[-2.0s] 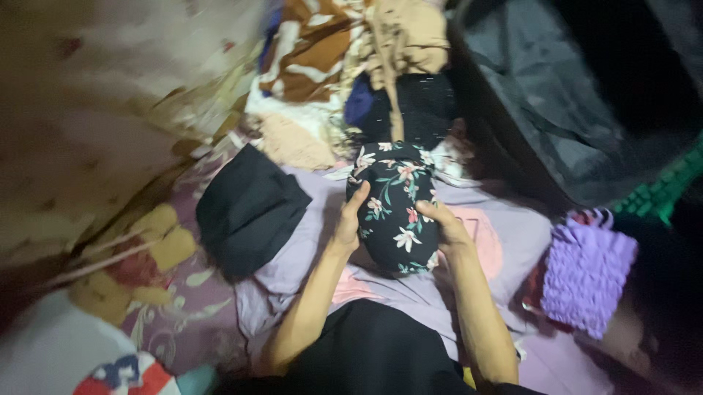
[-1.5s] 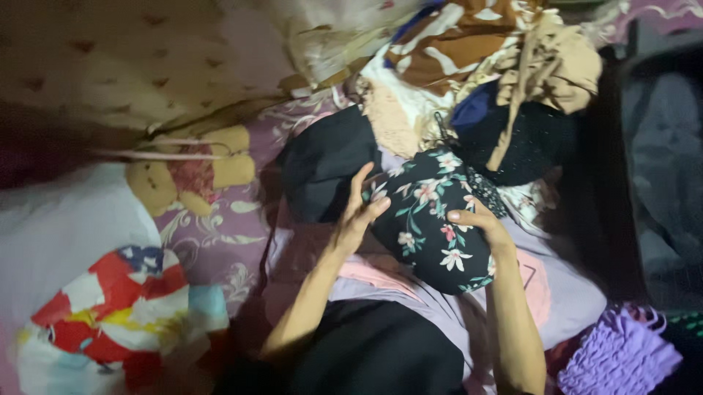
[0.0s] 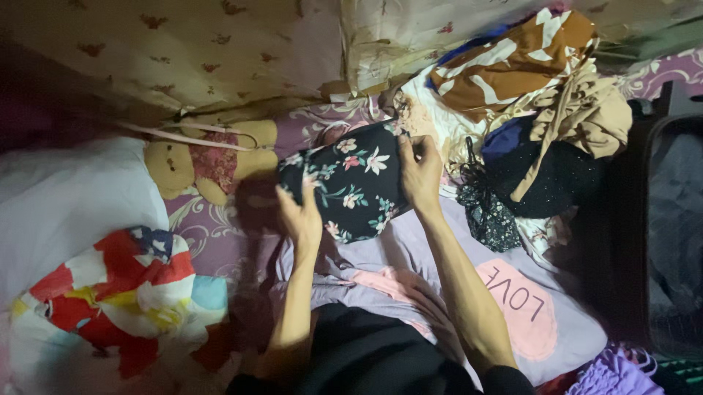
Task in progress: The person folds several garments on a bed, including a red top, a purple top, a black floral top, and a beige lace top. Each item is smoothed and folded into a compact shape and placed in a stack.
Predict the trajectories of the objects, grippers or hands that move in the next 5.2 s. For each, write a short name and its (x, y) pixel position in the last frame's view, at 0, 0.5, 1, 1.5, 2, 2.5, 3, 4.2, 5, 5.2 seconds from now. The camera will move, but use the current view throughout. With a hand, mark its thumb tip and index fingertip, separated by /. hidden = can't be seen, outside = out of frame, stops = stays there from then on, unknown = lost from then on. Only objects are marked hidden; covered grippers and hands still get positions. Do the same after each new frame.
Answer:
black floral top: (349, 184) (353, 177) (361, 179) (359, 179) (352, 198) (357, 225) (342, 230) (386, 233) stops
beige lace top: (423, 121) (423, 121) (423, 121) (423, 121) (423, 121) (423, 121) (423, 121) (438, 133) (572, 119) (644, 154)
left hand: (309, 180)/(291, 179) (358, 183)/(340, 148) (364, 187)/(347, 154) (319, 151)/(292, 132) (309, 195)/(308, 188) (324, 226)/(293, 198) (360, 234)/(345, 197) (425, 131)/(416, 120) (553, 135)/(556, 113) (605, 157)/(627, 133)
right hand: (402, 138)/(407, 146) (376, 152)/(378, 125) (370, 159)/(374, 131) (399, 162)/(409, 147) (395, 178)/(397, 165) (391, 207)/(417, 180) (363, 216)/(363, 187) (457, 239)/(461, 229) (470, 244)/(470, 235) (495, 245)/(504, 231)

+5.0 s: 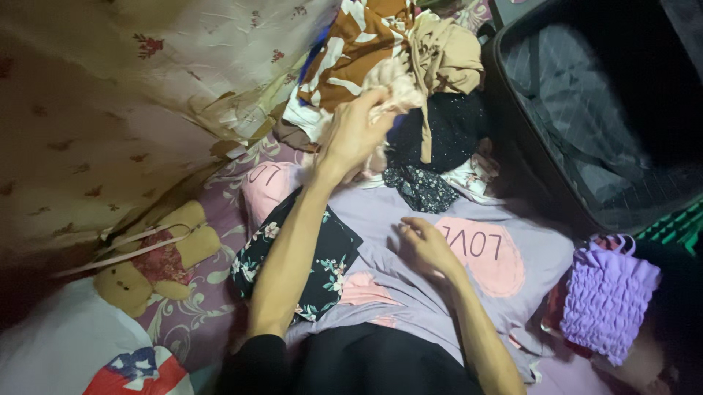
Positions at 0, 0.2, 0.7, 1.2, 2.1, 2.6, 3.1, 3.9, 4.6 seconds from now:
beige lace top: (387, 99) (419, 112) (438, 181) (485, 152) (432, 172) (508, 214) (531, 191) (535, 218) (513, 209)
left hand: (388, 116)/(383, 96) (407, 127)/(415, 96) (447, 187)/(474, 133) (422, 123)/(431, 64) (384, 106)/(403, 74) (430, 211)/(441, 177) (404, 166)/(390, 87) (442, 187)/(442, 176) (441, 191)/(452, 171)
right hand: (405, 230)/(404, 220) (424, 220)/(428, 202) (496, 208)/(480, 186) (648, 220)/(623, 187) (509, 229)/(488, 187) (620, 225)/(596, 190) (687, 234)/(666, 192) (633, 259)/(604, 206) (634, 231)/(602, 203)

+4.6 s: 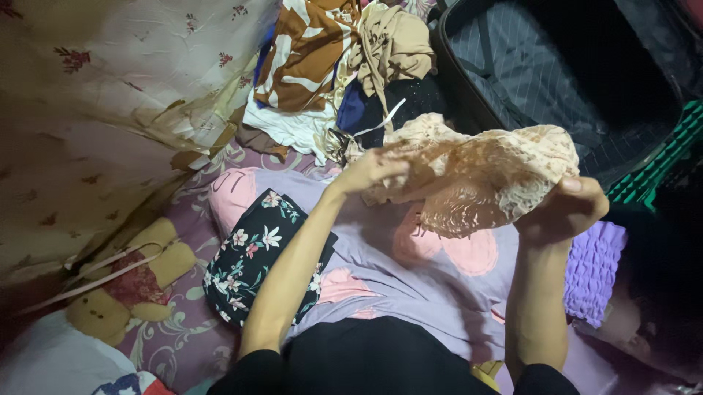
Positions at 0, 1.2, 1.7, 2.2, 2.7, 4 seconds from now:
beige lace top: (475, 173) (413, 221) (413, 203) (411, 205) (409, 201) (422, 184)
left hand: (406, 165)/(415, 146) (341, 237)/(338, 212) (350, 199)/(359, 218) (349, 199)/(363, 211) (382, 230)/(377, 227) (347, 178)/(353, 170)
right hand: (577, 170)/(546, 148) (505, 268)/(503, 263) (490, 221)/(487, 220) (482, 217)/(479, 219) (466, 226)/(476, 206) (507, 191)/(509, 174)

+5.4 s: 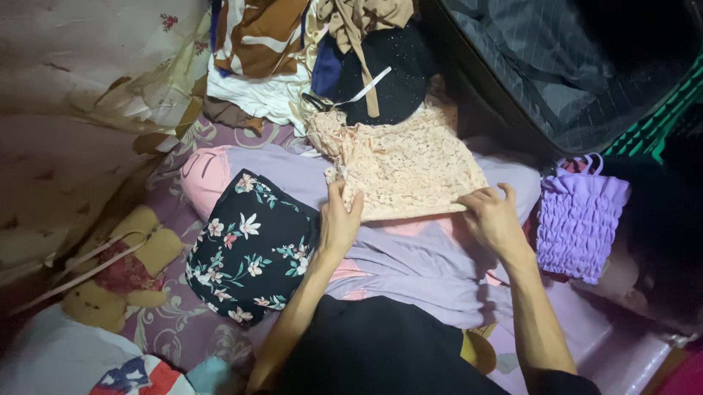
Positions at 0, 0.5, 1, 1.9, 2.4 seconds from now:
beige lace top: (404, 167) (401, 179) (402, 174) (402, 176) (404, 183)
left hand: (361, 197)/(345, 183) (363, 210)/(335, 176) (334, 128)/(309, 120) (377, 126)/(379, 114) (361, 165)/(361, 149)
right hand: (466, 216)/(459, 204) (454, 204)/(455, 192) (439, 130)/(436, 116) (432, 132)/(430, 116) (446, 155)/(447, 144)

